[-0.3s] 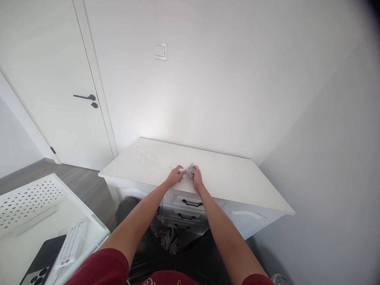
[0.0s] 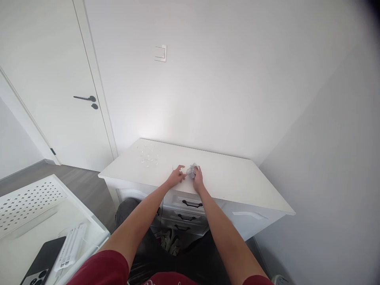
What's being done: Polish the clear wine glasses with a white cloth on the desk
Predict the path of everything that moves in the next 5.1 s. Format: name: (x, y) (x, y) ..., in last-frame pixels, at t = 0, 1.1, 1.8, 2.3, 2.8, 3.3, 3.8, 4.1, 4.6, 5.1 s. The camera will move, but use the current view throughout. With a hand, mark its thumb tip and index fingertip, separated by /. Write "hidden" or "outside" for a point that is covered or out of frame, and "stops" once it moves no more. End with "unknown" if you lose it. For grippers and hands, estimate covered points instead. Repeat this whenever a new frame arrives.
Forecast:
white cloth: (192, 171) (192, 171) (192, 171) (193, 171) (192, 171) (193, 171) (196, 170) (205, 171) (202, 170) (192, 168)
clear wine glass: (185, 170) (186, 170) (185, 171) (186, 171) (185, 171) (186, 171) (190, 170) (197, 170) (191, 175) (186, 176)
left hand: (187, 175)/(185, 169) (187, 174)/(186, 168) (187, 174)/(186, 169) (187, 173)/(185, 168) (187, 174)/(185, 169) (187, 173)/(185, 171) (186, 173)/(186, 165) (184, 169)/(182, 163) (187, 177)/(188, 178) (184, 176)/(185, 177)
right hand: (196, 167)/(194, 167) (196, 167)/(194, 167) (195, 168)/(194, 168) (196, 167)/(194, 167) (194, 168)/(193, 168) (194, 168)/(193, 167) (193, 170)/(196, 170) (202, 170)/(205, 169) (199, 170)/(202, 169) (188, 180)/(186, 176)

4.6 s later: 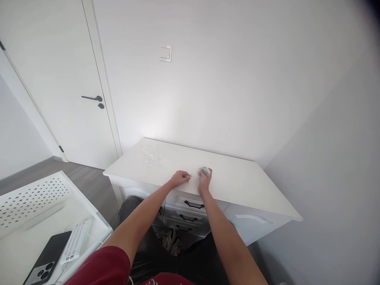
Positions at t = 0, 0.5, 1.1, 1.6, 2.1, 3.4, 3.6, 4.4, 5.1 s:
white cloth: (205, 171) (195, 169) (190, 171) (189, 171) (197, 170) (194, 170) stops
right hand: (202, 170)/(205, 169) (191, 180)/(189, 176) (194, 177)/(189, 167) (194, 177)/(190, 168) (198, 174)/(195, 166) (195, 176)/(190, 169) (196, 175)/(192, 168) (197, 174)/(194, 168) (195, 176)/(191, 170)

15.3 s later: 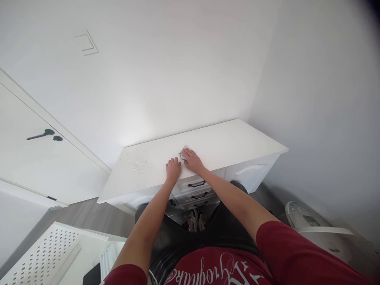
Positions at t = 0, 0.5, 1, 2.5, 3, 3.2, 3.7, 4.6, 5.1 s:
white cloth: (184, 152) (182, 153) (182, 153) (186, 151) (187, 152) (187, 153) (180, 157) stops
right hand: (186, 160)/(181, 152) (184, 161)/(178, 156) (185, 160)/(178, 155) (188, 158)/(182, 151) (190, 156)/(187, 150) (189, 155)/(188, 152) (183, 162)/(179, 160) (183, 163)/(179, 161) (185, 160)/(182, 159)

